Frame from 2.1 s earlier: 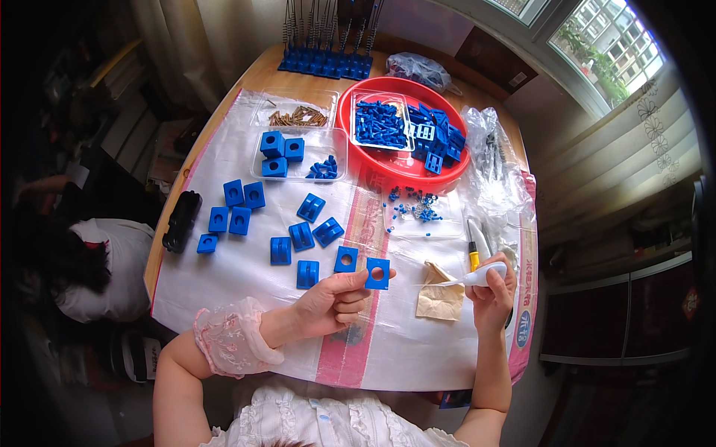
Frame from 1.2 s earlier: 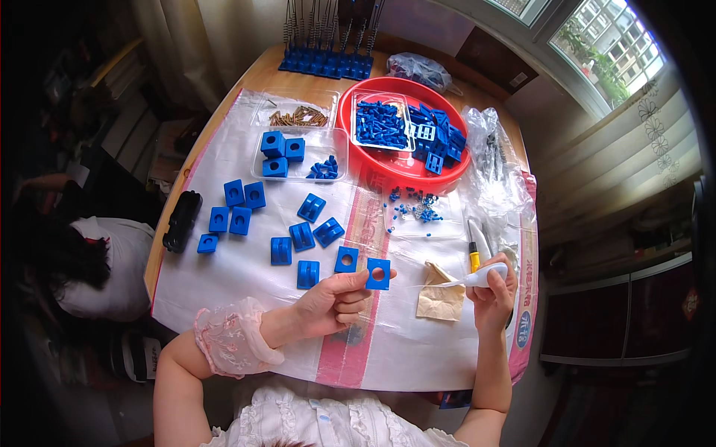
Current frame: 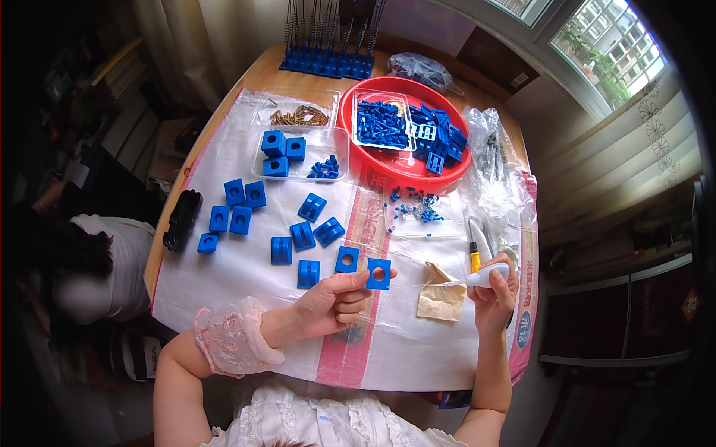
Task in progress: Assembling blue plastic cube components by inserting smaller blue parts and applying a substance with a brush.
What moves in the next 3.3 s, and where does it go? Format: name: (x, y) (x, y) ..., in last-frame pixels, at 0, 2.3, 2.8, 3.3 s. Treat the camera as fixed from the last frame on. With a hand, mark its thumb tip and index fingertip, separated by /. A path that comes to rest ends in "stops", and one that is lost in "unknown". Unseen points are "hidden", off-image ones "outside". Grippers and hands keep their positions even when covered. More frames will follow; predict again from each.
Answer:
small white glue bottle: (487, 275) (473, 279) stops
right hand: (496, 269)/(490, 274) (482, 272)/(475, 274) stops

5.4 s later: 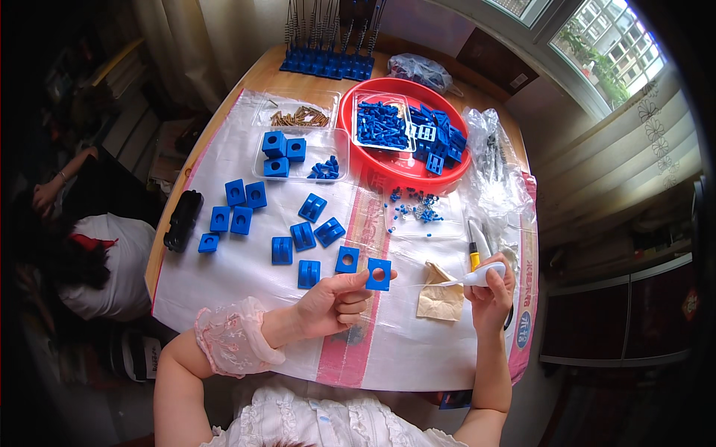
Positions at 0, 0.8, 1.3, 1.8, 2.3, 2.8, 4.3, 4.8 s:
small white glue bottle: (483, 275) (484, 275) (498, 265) (484, 253) (468, 244) (445, 254) stops
right hand: (492, 268)/(487, 273) (492, 269)/(487, 272) (514, 261)/(503, 259) (484, 248)/(485, 238) (463, 245)/(466, 241) (445, 256)/(450, 240) (454, 286)/(469, 275) (369, 294)/(372, 241)

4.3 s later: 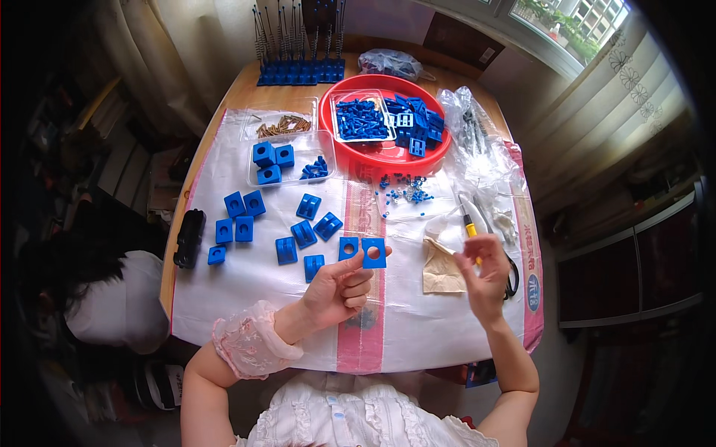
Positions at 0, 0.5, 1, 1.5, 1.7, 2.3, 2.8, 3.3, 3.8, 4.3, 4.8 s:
blue square plate with round hole: (374, 253) (373, 250) (373, 250) (410, 254) (420, 267) (391, 277) (395, 276) (416, 258) (420, 261) (420, 257) (406, 258)
blue ribbed plastic block: (313, 267) (313, 267) (313, 267) (313, 267) (313, 267) (313, 267) (313, 267) (313, 267) (313, 267) (350, 267) (381, 259)
left hand: (359, 248)/(386, 251) (355, 245)/(370, 260) (355, 246)/(367, 262) (374, 254)/(391, 256) (388, 272)/(399, 264) (388, 273)/(400, 275) (384, 270)/(405, 280) (367, 285)/(350, 279) (324, 266)/(309, 254) (349, 273)/(350, 252) (367, 253)/(386, 253)
right hand: (454, 257)/(466, 245) (372, 274)/(368, 226) (376, 272)/(365, 229) (415, 275)/(411, 239) (435, 272)/(431, 254) (412, 280)/(407, 263) (401, 294)/(399, 263) (420, 273)/(424, 246) (424, 276)/(426, 250) (423, 272)/(426, 243) (409, 277)/(414, 241)

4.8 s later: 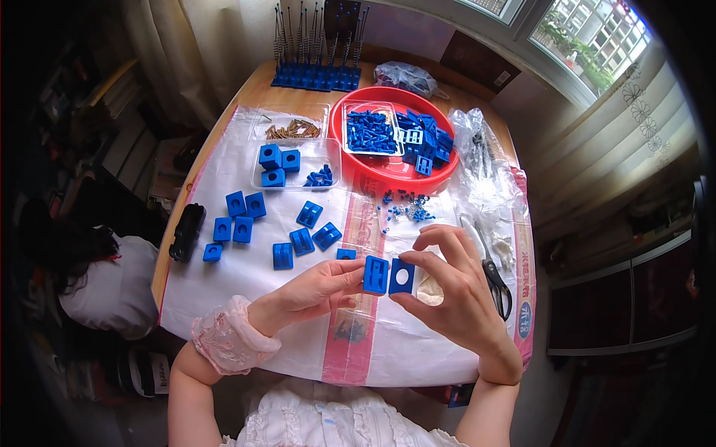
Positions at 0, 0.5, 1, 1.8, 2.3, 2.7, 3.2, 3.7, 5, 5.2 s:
blue square plate with round hole: (402, 277) (396, 275) (386, 280) (389, 280) (379, 282) stops
right hand: (403, 296)/(411, 262) (399, 294)/(403, 259) (388, 299)/(389, 264) (393, 298)/(395, 264) (382, 299)/(385, 270) stops

